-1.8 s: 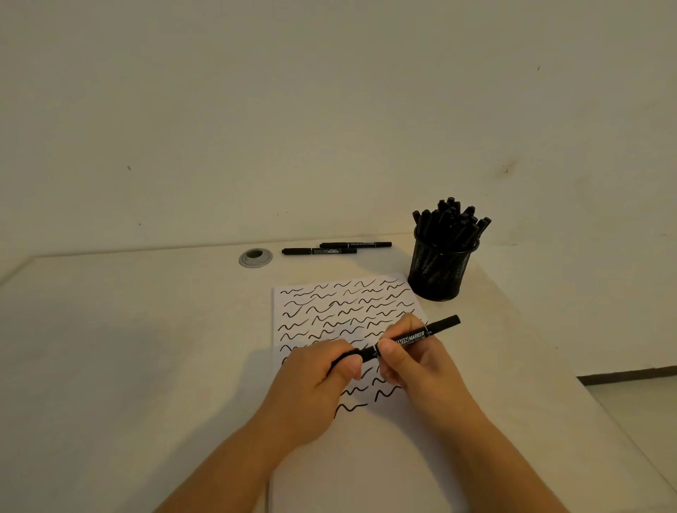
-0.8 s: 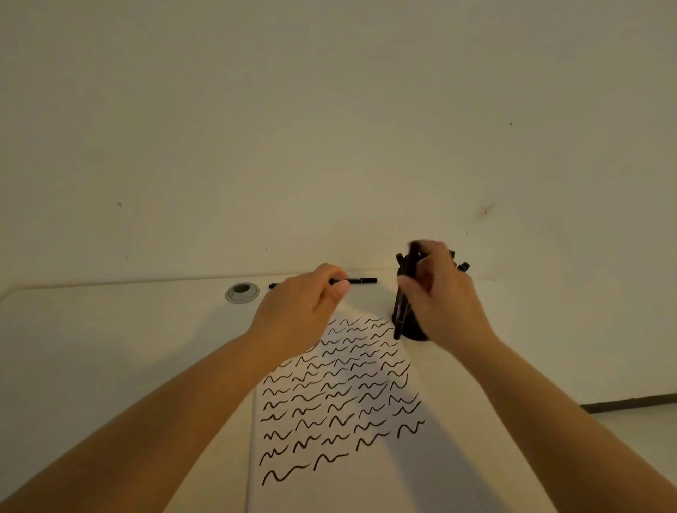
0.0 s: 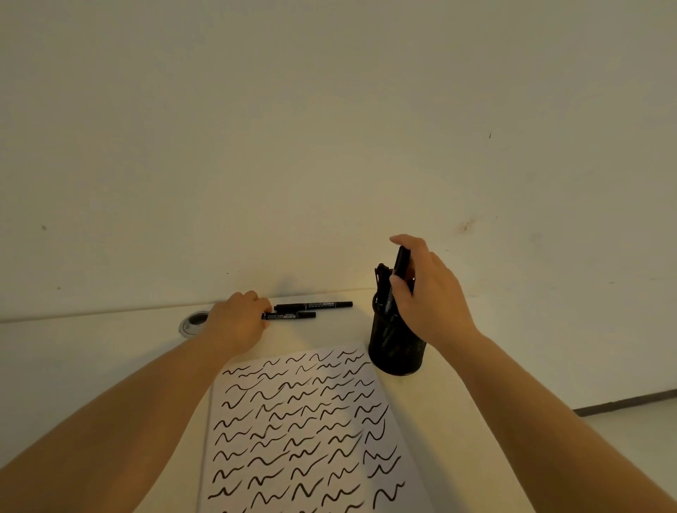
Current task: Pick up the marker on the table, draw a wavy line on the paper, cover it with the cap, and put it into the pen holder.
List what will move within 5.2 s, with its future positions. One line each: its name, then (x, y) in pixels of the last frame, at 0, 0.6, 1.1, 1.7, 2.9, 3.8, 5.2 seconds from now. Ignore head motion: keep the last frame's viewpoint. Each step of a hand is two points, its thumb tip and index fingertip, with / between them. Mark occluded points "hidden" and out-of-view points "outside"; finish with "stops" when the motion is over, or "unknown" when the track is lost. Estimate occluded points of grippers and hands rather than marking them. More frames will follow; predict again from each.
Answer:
black marker: (279, 315) (275, 293) (275, 500) outside outside outside outside
black marker cap: hidden hidden (259, 437) outside outside outside outside
left hand: (269, 315)/(270, 305) (265, 292)/(262, 294) (281, 414)/(294, 413) outside outside outside (239, 478)/(236, 512)
right hand: (394, 272)/(392, 234) (385, 284)/(387, 255) (327, 368)/(305, 390) (379, 413)/(359, 451) (333, 463)/(327, 485) (266, 504)/outside (264, 467)/(267, 445)

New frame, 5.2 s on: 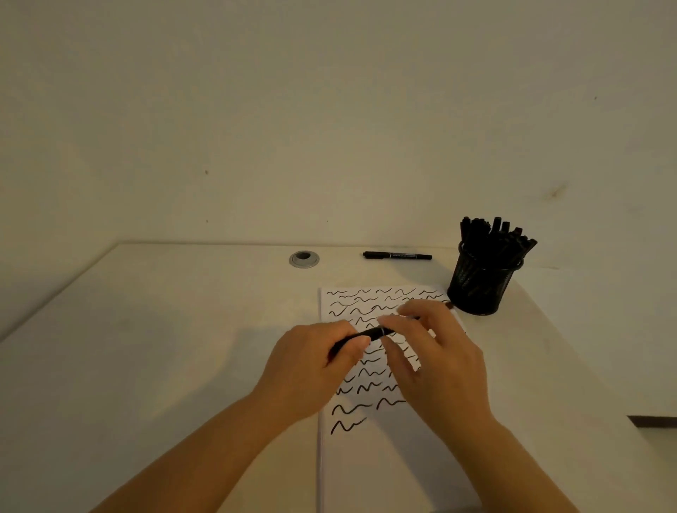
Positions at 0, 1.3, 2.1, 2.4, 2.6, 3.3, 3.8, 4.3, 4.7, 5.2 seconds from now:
black marker: (387, 330) (503, 217) hidden hidden hidden hidden hidden hidden hidden hidden
black marker: (398, 256) (398, 258) (402, 231) (431, 282) (416, 328) (519, 327) (439, 389) (437, 397) (493, 389) (445, 346)
black marker cap: (345, 343) (513, 199) hidden hidden hidden hidden hidden hidden hidden hidden
black marker cap: (376, 255) hidden hidden (389, 302) (367, 340) (335, 356) (344, 354) (345, 358) (347, 359) (339, 361)
left hand: (367, 333)/(361, 357) (383, 256)/(378, 253) (383, 246)/(385, 248) (394, 301)/(401, 306) (385, 342)/(389, 346) (329, 355)/(328, 394) (343, 361)/(353, 384) (341, 361)/(350, 386) (343, 362)/(352, 382) (347, 367)/(352, 363)
right hand: (382, 331)/(384, 318) (491, 220)/(509, 182) (475, 240)/(479, 224) (423, 275)/(413, 278) (410, 312)/(391, 328) (491, 307)/(466, 329) (407, 385)/(405, 398) (403, 394)/(405, 406) (454, 374)/(456, 384) (439, 333)/(420, 337)

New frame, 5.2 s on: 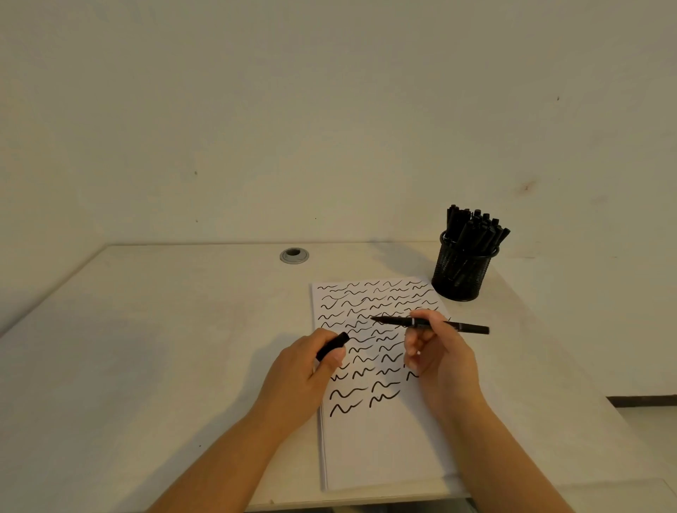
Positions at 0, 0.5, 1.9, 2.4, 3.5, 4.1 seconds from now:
black marker: (431, 324) (429, 333) (391, 347) (371, 325) (544, 221) (509, 230)
black marker cap: (333, 345) (339, 352) (351, 359) (335, 335) (580, 200) (521, 221)
left hand: (341, 348)/(346, 345) (350, 357)/(352, 343) (351, 354)/(353, 374) (340, 328)/(343, 342) (486, 266)/(435, 216) (495, 261)/(459, 226)
right hand: (425, 314)/(408, 317) (420, 325)/(412, 327) (376, 348)/(380, 350) (391, 323)/(401, 331) (557, 203)/(569, 192) (504, 226)/(515, 215)

